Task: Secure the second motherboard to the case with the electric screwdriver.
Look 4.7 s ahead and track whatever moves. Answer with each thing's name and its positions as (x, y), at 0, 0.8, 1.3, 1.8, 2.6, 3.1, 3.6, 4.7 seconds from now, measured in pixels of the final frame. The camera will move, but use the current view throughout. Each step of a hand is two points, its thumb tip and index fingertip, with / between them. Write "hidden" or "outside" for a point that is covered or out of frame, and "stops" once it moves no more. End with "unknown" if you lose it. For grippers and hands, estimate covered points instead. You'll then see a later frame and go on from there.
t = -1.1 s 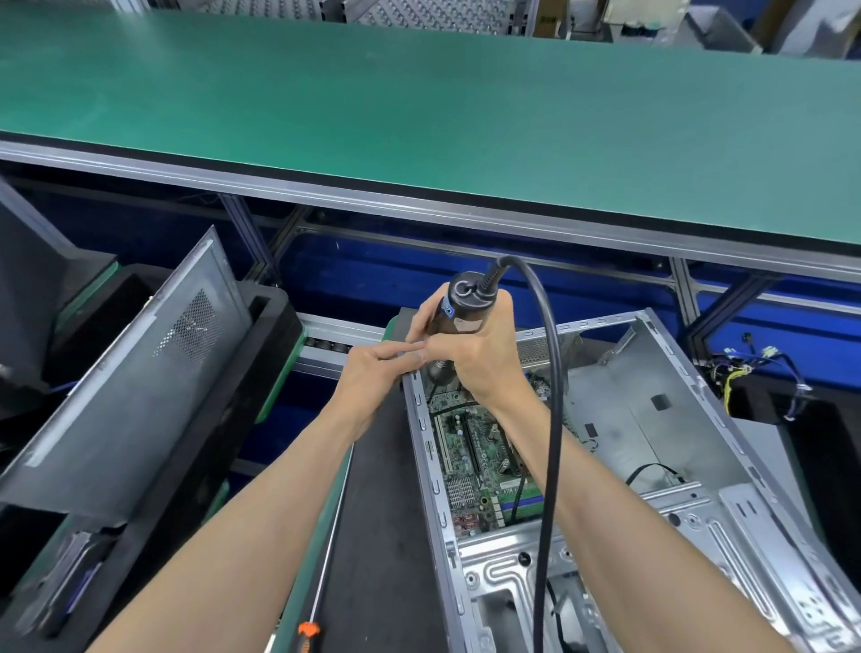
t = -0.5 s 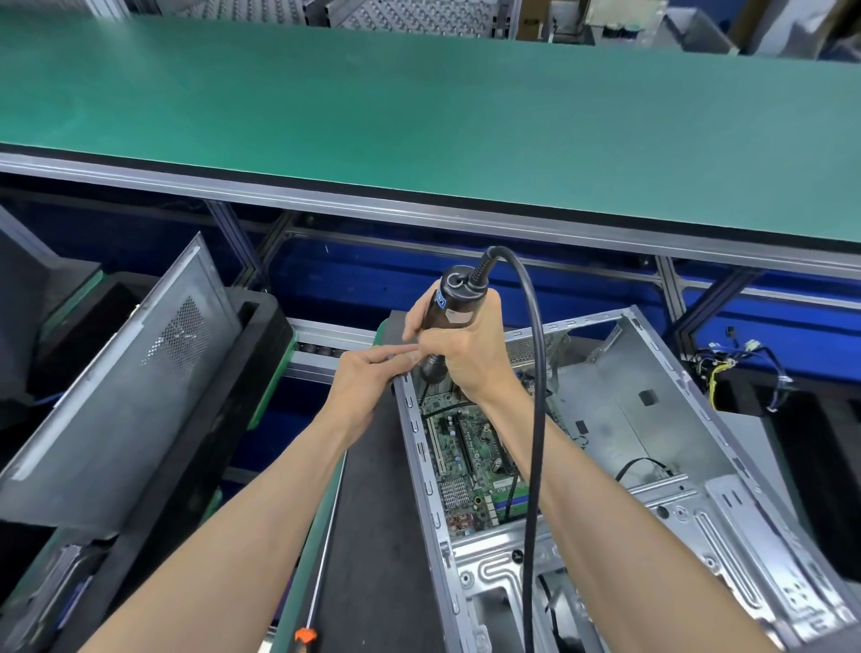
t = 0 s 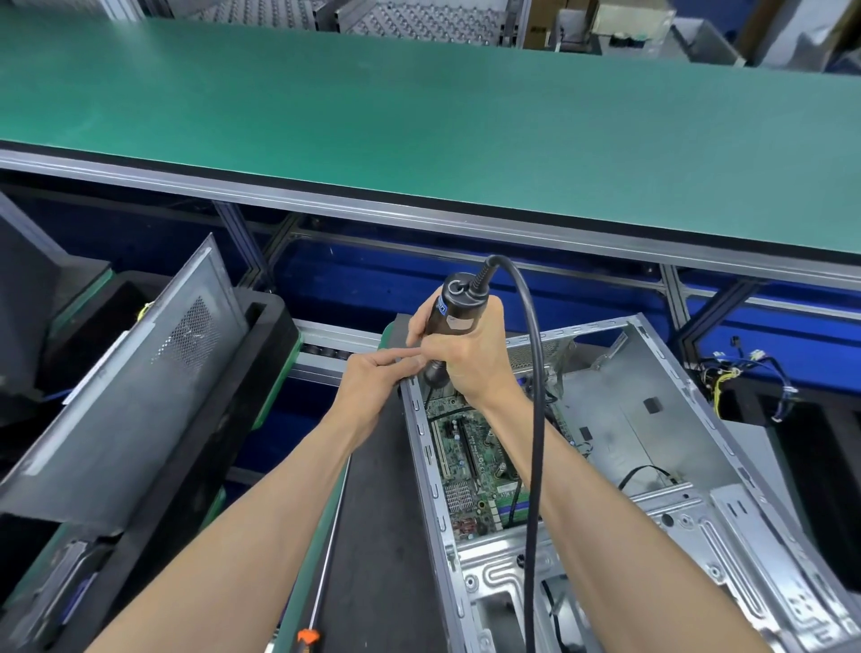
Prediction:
black corded electric screwdriver: (452, 320) (483, 322) (536, 394) (596, 568) (596, 559) (585, 529) (563, 513) (605, 475)
open metal computer case: (609, 505) (609, 505) (609, 526) (603, 558) (591, 552) (569, 525) (533, 510) (534, 463)
orange-handled long screwdriver: (315, 610) (315, 610) (315, 610) (315, 610) (315, 610) (315, 610) (315, 610) (270, 637)
left hand: (423, 361)/(426, 353) (427, 356)/(433, 353) (454, 352)/(450, 360) (461, 390)/(454, 334) (467, 355)/(437, 356) (423, 369)/(398, 372) (362, 409)/(349, 398) (312, 619)/(306, 553)
right hand: (420, 345)/(414, 333) (449, 342)/(437, 322) (513, 395)/(525, 404) (553, 604)/(520, 559) (555, 589)/(532, 515) (553, 557)/(526, 506) (537, 550)/(502, 510) (630, 488)/(546, 465)

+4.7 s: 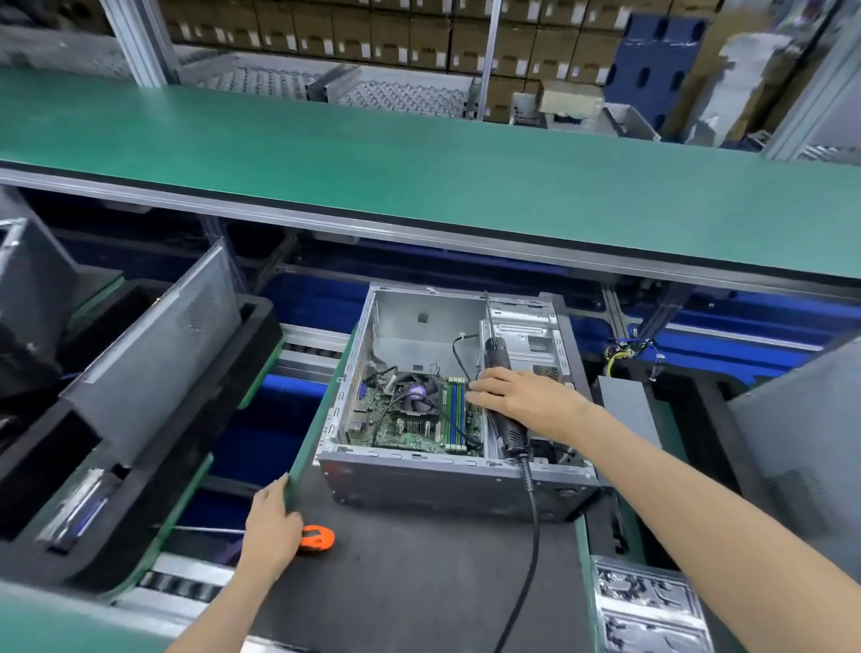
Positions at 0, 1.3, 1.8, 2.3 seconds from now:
black corded electric screwdriver: (504, 393) (507, 413) (443, 578) (454, 551)
orange-handled long screwdriver: (253, 533) (389, 443) (313, 603) (357, 595)
left hand: (287, 524)/(283, 481) (398, 465)/(441, 427) (354, 623)/(377, 606) (392, 579)/(406, 560)
right hand: (523, 403)/(464, 388) (501, 472)/(508, 399) (487, 612)/(469, 558) (475, 566)/(468, 530)

